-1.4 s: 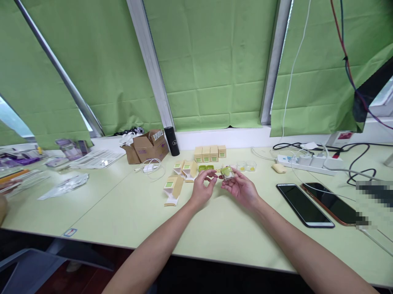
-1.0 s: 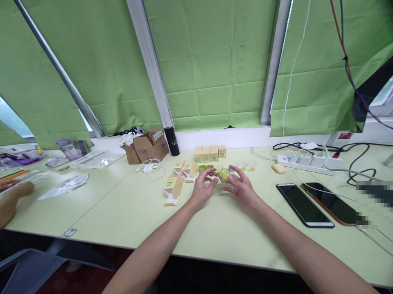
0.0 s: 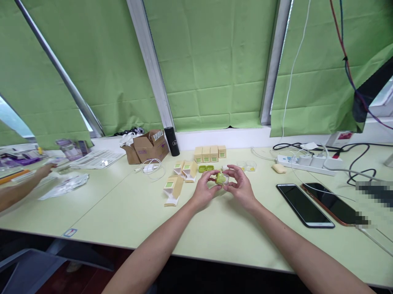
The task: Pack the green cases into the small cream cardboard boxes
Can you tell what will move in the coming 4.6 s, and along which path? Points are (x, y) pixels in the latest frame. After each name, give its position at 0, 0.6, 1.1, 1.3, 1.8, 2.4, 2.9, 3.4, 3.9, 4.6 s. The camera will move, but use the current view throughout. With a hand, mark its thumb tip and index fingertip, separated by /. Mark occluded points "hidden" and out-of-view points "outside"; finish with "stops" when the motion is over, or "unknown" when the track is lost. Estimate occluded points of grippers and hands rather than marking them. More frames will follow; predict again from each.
small cream cardboard box: (173, 189) (173, 189) (173, 189) (173, 189) (174, 195) (185, 182) (226, 159) (233, 168) (223, 180) (217, 178)
left hand: (222, 186)/(220, 172) (223, 189)/(222, 178) (222, 190)/(221, 175) (210, 179)/(210, 169) (184, 182)/(180, 171) (181, 185)/(182, 174) (220, 171)/(223, 162) (219, 181)/(222, 170) (213, 179)/(215, 169) (220, 184)/(210, 173)
right hand: (224, 186)/(228, 168) (235, 186)/(233, 170) (236, 187)/(233, 171) (237, 187)/(233, 171) (232, 177)/(233, 176) (232, 175)/(231, 178) (224, 178)/(223, 169) (227, 176)/(229, 167) (229, 182)/(224, 167) (231, 179)/(229, 166)

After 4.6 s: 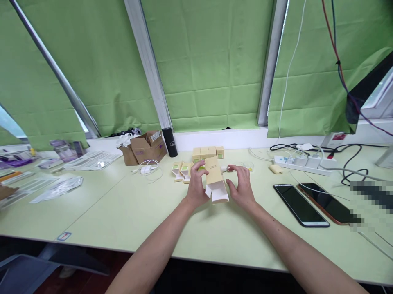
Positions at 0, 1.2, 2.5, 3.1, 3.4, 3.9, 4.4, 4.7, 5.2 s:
left hand: (218, 185)/(209, 174) (209, 171)/(203, 168) (216, 179)/(215, 168) (216, 178)/(216, 169) (218, 180)/(217, 168) (225, 194)/(219, 166) (222, 185)/(219, 168) (218, 180)/(216, 168) (215, 178)/(213, 169)
right hand: (229, 180)/(227, 167) (225, 184)/(220, 172) (224, 182)/(222, 170) (224, 181)/(222, 171) (225, 179)/(223, 169) (227, 176)/(227, 167) (226, 176)/(225, 169) (226, 177)/(223, 169) (225, 181)/(222, 171)

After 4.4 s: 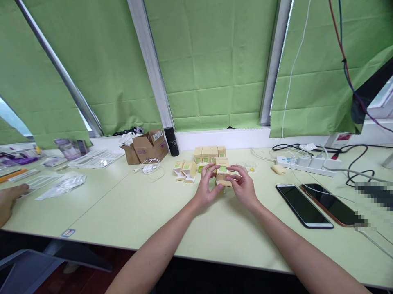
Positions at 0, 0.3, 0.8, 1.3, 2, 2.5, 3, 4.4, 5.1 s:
small cream cardboard box: (223, 176) (221, 174) (218, 174) (218, 174) (218, 175) (219, 174) (219, 173) (218, 168) (212, 164)
left hand: (224, 185)/(221, 168) (220, 180)/(218, 168) (217, 178)/(215, 168) (216, 177)/(215, 169) (217, 178)/(216, 170) (218, 178)/(217, 170) (221, 180)/(217, 170) (215, 176)/(216, 168) (214, 174)/(213, 166)
right hand: (228, 176)/(227, 169) (228, 177)/(224, 169) (227, 180)/(223, 170) (225, 182)/(223, 171) (226, 179)/(223, 173) (226, 179)/(224, 173) (225, 180)/(224, 172) (224, 180)/(222, 170) (220, 191)/(215, 174)

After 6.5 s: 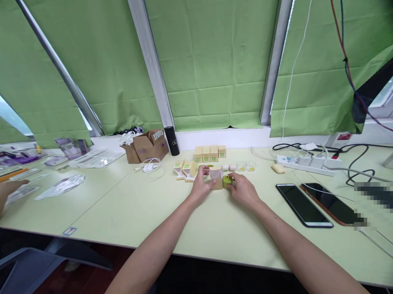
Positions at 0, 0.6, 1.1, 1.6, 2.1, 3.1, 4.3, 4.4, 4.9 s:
green case with clear shell: (227, 181) (227, 181) (228, 181) (229, 180) (229, 169) (223, 179) (220, 183) stops
small cream cardboard box: (216, 180) (216, 182) (217, 183) (217, 183) (221, 188) (221, 191) stops
left hand: (215, 181)/(209, 169) (210, 172)/(212, 170) (206, 180)/(210, 169) (207, 181)/(211, 170) (210, 184)/(216, 173) stops
right hand: (231, 185)/(228, 179) (231, 185)/(227, 179) (231, 185)/(227, 179) (232, 183)/(228, 177) (232, 174)/(232, 164) (228, 184)/(224, 175) (224, 180)/(221, 182) stops

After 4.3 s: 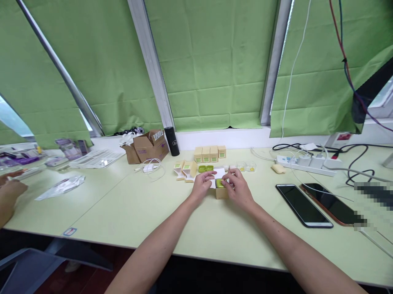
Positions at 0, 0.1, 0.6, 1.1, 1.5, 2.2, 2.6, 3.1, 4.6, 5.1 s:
left hand: (211, 185)/(217, 174) (211, 185)/(217, 174) (211, 185)/(217, 175) (211, 186)/(217, 174) (211, 183)/(217, 174) (212, 181)/(217, 174) (216, 180)/(216, 174) (220, 181)/(216, 174) stops
right hand: (224, 180)/(221, 183) (223, 180)/(221, 182) (223, 180)/(220, 182) (224, 180)/(221, 182) (232, 179)/(228, 175) (235, 183)/(231, 173) (234, 183)/(231, 173) (232, 182)/(231, 172) (224, 181)/(228, 174) (224, 182)/(227, 174)

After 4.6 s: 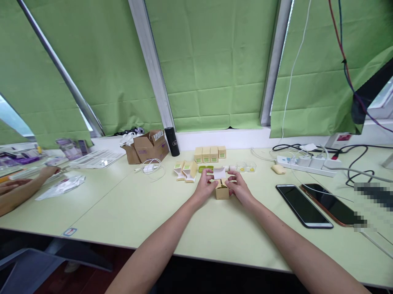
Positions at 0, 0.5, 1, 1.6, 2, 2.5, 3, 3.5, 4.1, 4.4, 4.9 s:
left hand: (221, 182)/(213, 174) (221, 181)/(215, 176) (219, 182)/(215, 178) (220, 182)/(216, 180) (219, 182)/(216, 179) (218, 179)/(217, 177) (221, 183)/(221, 178) (220, 186)/(222, 178) (218, 183)/(220, 176) (215, 179)/(216, 174) (213, 179)/(214, 173)
right hand: (224, 182)/(228, 174) (224, 182)/(227, 174) (224, 182)/(227, 174) (228, 181)/(227, 174) (228, 181)/(227, 180) (229, 185)/(227, 186) (229, 188)/(228, 188) (228, 189)/(230, 192) (230, 188)/(226, 182) (231, 183)/(228, 177) (230, 189)/(225, 180)

